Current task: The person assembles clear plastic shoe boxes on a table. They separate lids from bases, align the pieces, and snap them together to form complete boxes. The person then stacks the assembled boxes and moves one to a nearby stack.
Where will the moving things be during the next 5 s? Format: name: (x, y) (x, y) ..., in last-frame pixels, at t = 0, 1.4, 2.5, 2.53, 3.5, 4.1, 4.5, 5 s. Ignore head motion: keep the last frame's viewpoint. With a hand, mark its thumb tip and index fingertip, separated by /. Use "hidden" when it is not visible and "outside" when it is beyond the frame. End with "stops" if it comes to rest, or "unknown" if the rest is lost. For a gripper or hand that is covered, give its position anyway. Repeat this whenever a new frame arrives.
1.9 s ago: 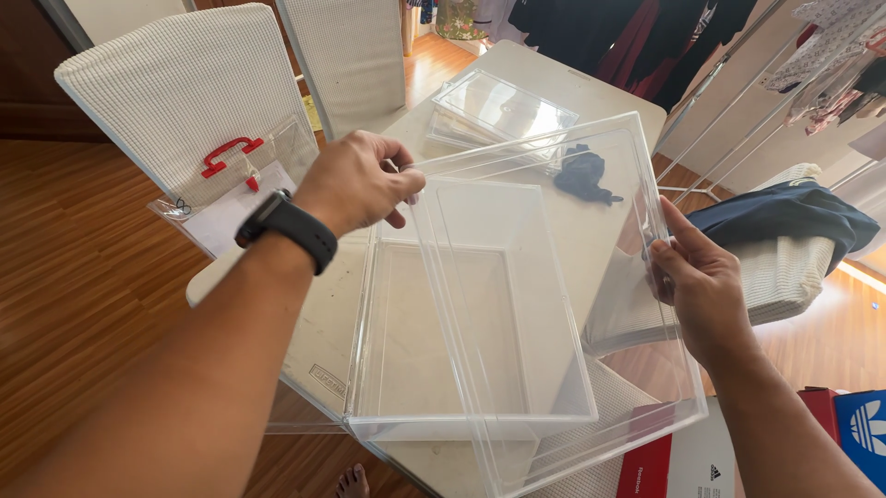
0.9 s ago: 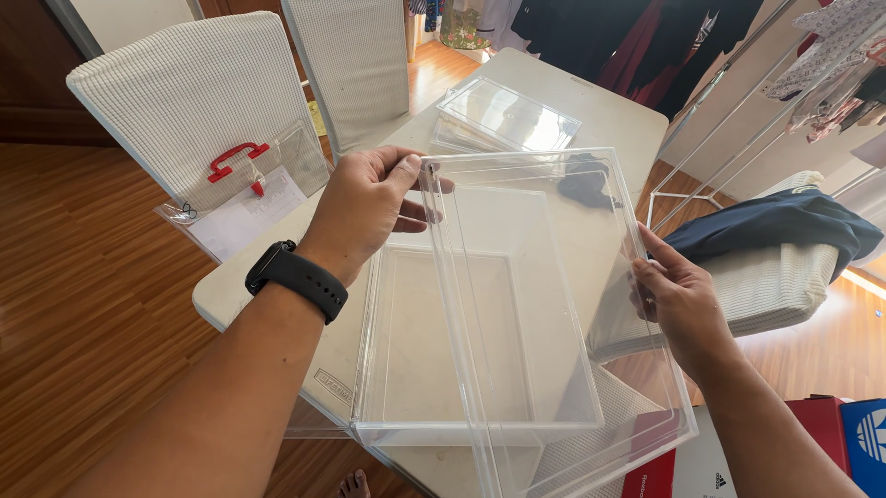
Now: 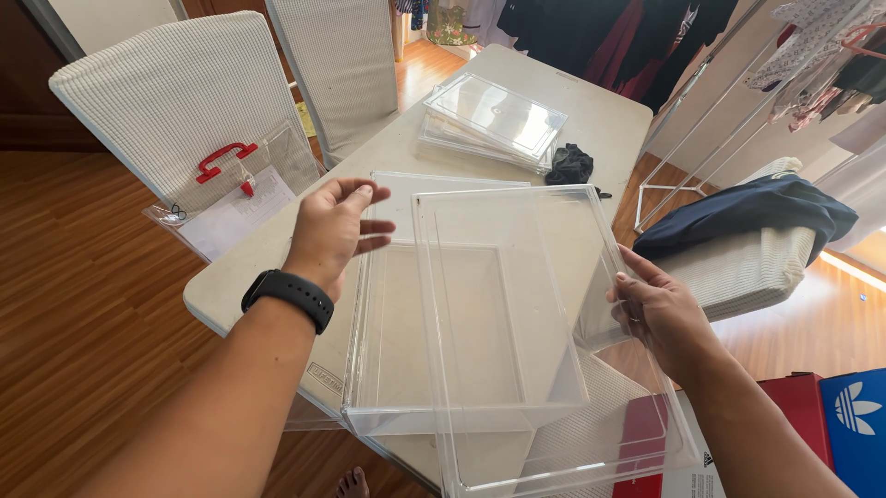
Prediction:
clear plastic lid panel: (540, 329) (464, 234) (470, 297) (470, 296) (482, 309) (485, 317) (476, 310) (476, 310)
left hand: (363, 195)/(378, 193) (368, 335)/(389, 264) (384, 369)/(384, 360) (385, 368)/(384, 361) (394, 238)/(368, 215) (391, 213)/(381, 195) (422, 214)/(414, 198) (390, 252)/(380, 219)
right hand: (621, 276)/(616, 250) (568, 280)/(574, 247) (569, 325)/(574, 300) (569, 325)/(574, 299) (520, 238)/(544, 207) (507, 223)/(513, 194) (458, 230)/(457, 204) (390, 229)/(394, 192)

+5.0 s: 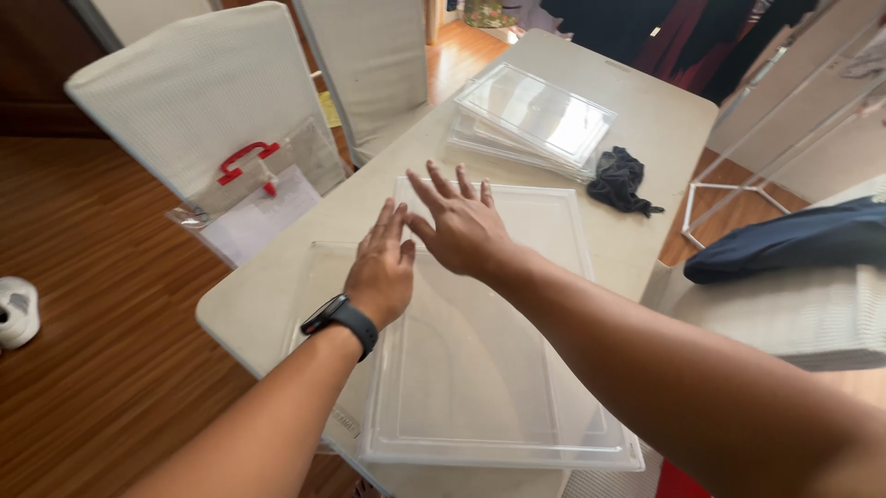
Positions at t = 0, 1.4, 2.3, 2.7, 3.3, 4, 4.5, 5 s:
clear plastic lid panel: (494, 315) (502, 334) (486, 322) (489, 310) (496, 299) (501, 332) stops
clear plastic shoe box body: (482, 335) (488, 357) (475, 348) (479, 334) (485, 321) (487, 354) stops
left hand: (410, 242)/(401, 204) (395, 365)/(376, 339) (363, 409)/(360, 347) (373, 304)/(375, 290) (400, 331)/(373, 299) (455, 225)/(428, 185) (491, 221)/(478, 175) (505, 404)/(504, 342)
right hand: (410, 218)/(418, 175) (648, 365)/(618, 349) (603, 378)/(587, 365) (614, 306)/(595, 308) (607, 337)/(597, 336) (541, 224)/(563, 195) (531, 197)/(544, 179) (514, 388)/(528, 331)

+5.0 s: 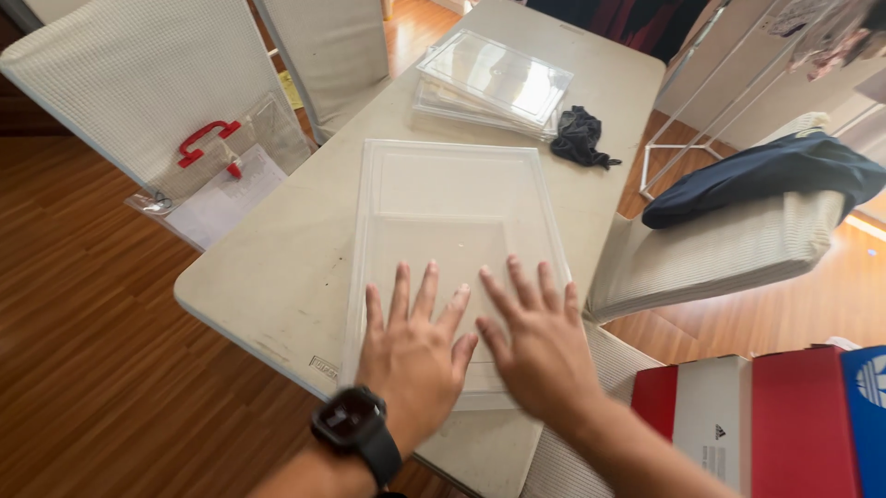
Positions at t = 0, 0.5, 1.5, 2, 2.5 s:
clear plastic lid panel: (457, 256) (457, 256) (304, 375) outside outside
clear plastic shoe box body: (448, 279) (448, 279) (312, 412) outside outside
left hand: (473, 332)/(467, 280) (476, 388)/(472, 332) outside/(77, 414) outside unknown
right hand: (480, 320)/(487, 269) (478, 363)/(471, 316) (468, 350)/(511, 321) (162, 377)/(197, 364) outside

